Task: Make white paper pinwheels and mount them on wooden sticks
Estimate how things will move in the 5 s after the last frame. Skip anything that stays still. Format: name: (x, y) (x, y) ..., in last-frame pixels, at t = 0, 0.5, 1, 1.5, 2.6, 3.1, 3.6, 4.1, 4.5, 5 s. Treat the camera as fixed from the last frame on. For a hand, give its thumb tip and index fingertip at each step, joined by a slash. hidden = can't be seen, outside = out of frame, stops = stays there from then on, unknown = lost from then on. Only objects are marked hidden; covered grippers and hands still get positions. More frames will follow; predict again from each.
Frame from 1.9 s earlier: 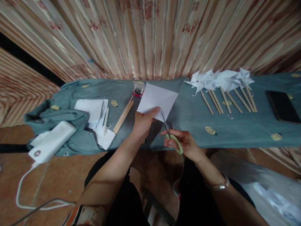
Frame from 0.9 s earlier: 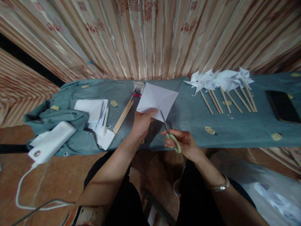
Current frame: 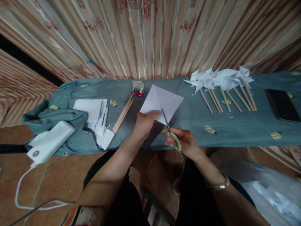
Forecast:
white paper square: (162, 104) (162, 105) (161, 104) (162, 105) (176, 121) (175, 112) (168, 107) (155, 100) (158, 101) (159, 102)
green-handled scissors: (169, 131) (169, 130) (169, 130) (169, 130) (200, 110) (198, 106) (190, 106) (174, 128) (171, 131) (171, 130)
left hand: (163, 111)/(159, 111) (163, 112)/(159, 111) (163, 112)/(160, 112) (162, 111)/(159, 111) (175, 126)/(173, 122) (172, 113)/(170, 116) (167, 107)/(166, 108) (154, 102)/(152, 100) (156, 103)/(156, 102) (157, 104)/(157, 104)
right hand: (165, 139)/(163, 135) (165, 139)/(163, 135) (165, 139)/(163, 135) (163, 141)/(162, 136) (189, 117)/(189, 112) (186, 113)/(189, 109) (179, 108)/(182, 108) (172, 136)/(165, 133) (169, 136)/(163, 135) (169, 136)/(164, 135)

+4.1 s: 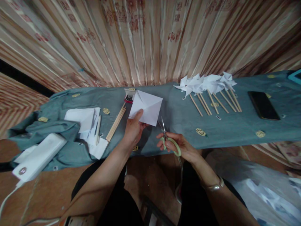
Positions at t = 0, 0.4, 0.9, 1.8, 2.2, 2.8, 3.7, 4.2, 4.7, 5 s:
white paper square: (146, 108) (149, 109) (151, 109) (149, 109) (152, 110) (152, 111) (152, 111) (152, 112) (146, 112) (157, 124)
green-handled scissors: (166, 135) (163, 137) (163, 137) (162, 137) (162, 136) (162, 136) (162, 136) (161, 136) (173, 133) (185, 123)
left hand: (145, 110)/(144, 108) (148, 111)/(148, 109) (148, 112)/(149, 111) (147, 112)/(147, 110) (148, 113)/(148, 112) (149, 114)/(150, 114) (149, 114)/(150, 115) (148, 114)/(149, 113) (143, 113)/(143, 110) (153, 123)/(154, 120)
right hand: (163, 143)/(158, 139) (160, 144)/(156, 142) (161, 144)/(157, 142) (157, 147)/(157, 143) (157, 146)/(156, 142) (157, 145)/(157, 142) (155, 146)/(157, 142) (155, 147)/(156, 142) (169, 139)/(166, 138) (176, 128)/(175, 124)

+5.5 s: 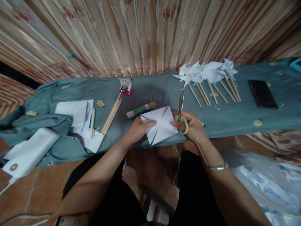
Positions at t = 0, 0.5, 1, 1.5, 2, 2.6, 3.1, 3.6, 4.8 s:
white paper square: (159, 124) (160, 113) (150, 107) (144, 103) (147, 104) (146, 104) (145, 103) (147, 105) (148, 107)
green-handled scissors: (180, 115) (181, 111) (172, 117) (160, 132) (161, 132) (161, 132) (161, 131) stops
left hand: (157, 122)/(156, 122) (164, 122)/(162, 113) (154, 112)/(151, 107) (148, 108)/(143, 99) (152, 109)/(148, 103) (151, 108)/(147, 102) (149, 109)/(146, 101) (151, 111)/(147, 103) (152, 113)/(149, 106)
right hand: (170, 123)/(172, 118) (168, 117)/(173, 112) (164, 121)/(164, 119) (157, 140)/(155, 139) (157, 140)/(156, 139) (155, 141)/(157, 139) (155, 141)/(157, 138) stops

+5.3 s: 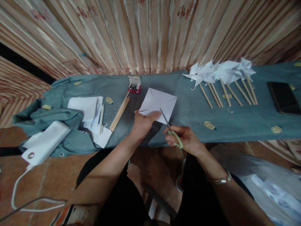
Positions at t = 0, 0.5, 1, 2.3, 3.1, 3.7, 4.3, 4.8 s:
white paper square: (158, 105) (157, 106) (158, 105) (152, 102) (160, 109) (163, 113) stops
green-handled scissors: (170, 129) (170, 129) (170, 129) (177, 139) (179, 137) stops
left hand: (162, 113)/(159, 105) (163, 112)/(159, 106) (163, 113)/(159, 105) (155, 107)/(152, 103) (160, 111)/(159, 110) (162, 116)/(160, 115) stops
right hand: (164, 138)/(164, 136) (164, 137)/(165, 136) (164, 137)/(165, 137) (174, 148)/(170, 145) (176, 146)/(172, 144) (173, 148)/(171, 144) stops

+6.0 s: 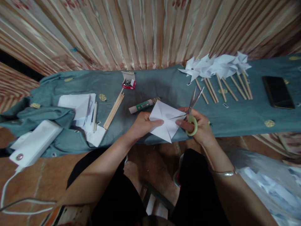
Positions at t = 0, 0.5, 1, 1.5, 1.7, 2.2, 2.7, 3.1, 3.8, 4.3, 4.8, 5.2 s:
white paper square: (166, 121) (165, 108) (153, 105) (157, 111) (160, 113) (160, 114) (161, 114) (151, 104) (162, 111) (158, 113) stops
green-handled scissors: (190, 112) (189, 106) (177, 131) (179, 135) (178, 135) (177, 136) (177, 135) (183, 130) (204, 109) (201, 108) stops
left hand: (166, 123)/(163, 122) (170, 114)/(168, 110) (154, 107)/(153, 104) (155, 114)/(155, 112) (158, 116)/(159, 113) (158, 116)/(159, 113) (158, 116)/(159, 113) (151, 107)/(151, 105) (160, 115)/(160, 108) (135, 111)/(137, 103) (135, 110)/(136, 107) (135, 114)/(136, 109)
right hand: (174, 122)/(177, 114) (174, 110)/(179, 110) (172, 143)/(169, 137) (178, 148)/(172, 143) (175, 146)/(171, 143) (174, 147)/(171, 143) (174, 148)/(171, 143) (179, 141)/(178, 136) (200, 116)/(209, 113) (202, 115)/(207, 114) (201, 112)/(205, 111) (169, 114)/(170, 101)

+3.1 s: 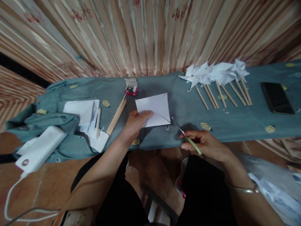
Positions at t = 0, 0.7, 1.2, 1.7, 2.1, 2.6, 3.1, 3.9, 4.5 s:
white paper square: (153, 110) (163, 117) (160, 118) stops
green-handled scissors: (185, 136) (205, 115) (202, 114) stops
green and white glue stick: (142, 112) (142, 112) (141, 112) (140, 112) (141, 115) (168, 112) (166, 111) (157, 112) (161, 112)
left hand: (153, 113)/(153, 112) (162, 122)/(162, 114) (138, 117)/(140, 109) (137, 116)/(138, 112) (138, 120)/(139, 116) (154, 126)/(152, 110) (161, 128)/(156, 113) (154, 119)/(152, 112) (155, 120)/(154, 114)
right hand: (181, 147)/(179, 141) (201, 122)/(210, 119) (203, 121)/(208, 119) (202, 118)/(206, 116) (171, 121)/(171, 109) (161, 118)/(163, 112) (162, 116)/(162, 114) (166, 115)/(167, 113) (164, 112)/(165, 113)

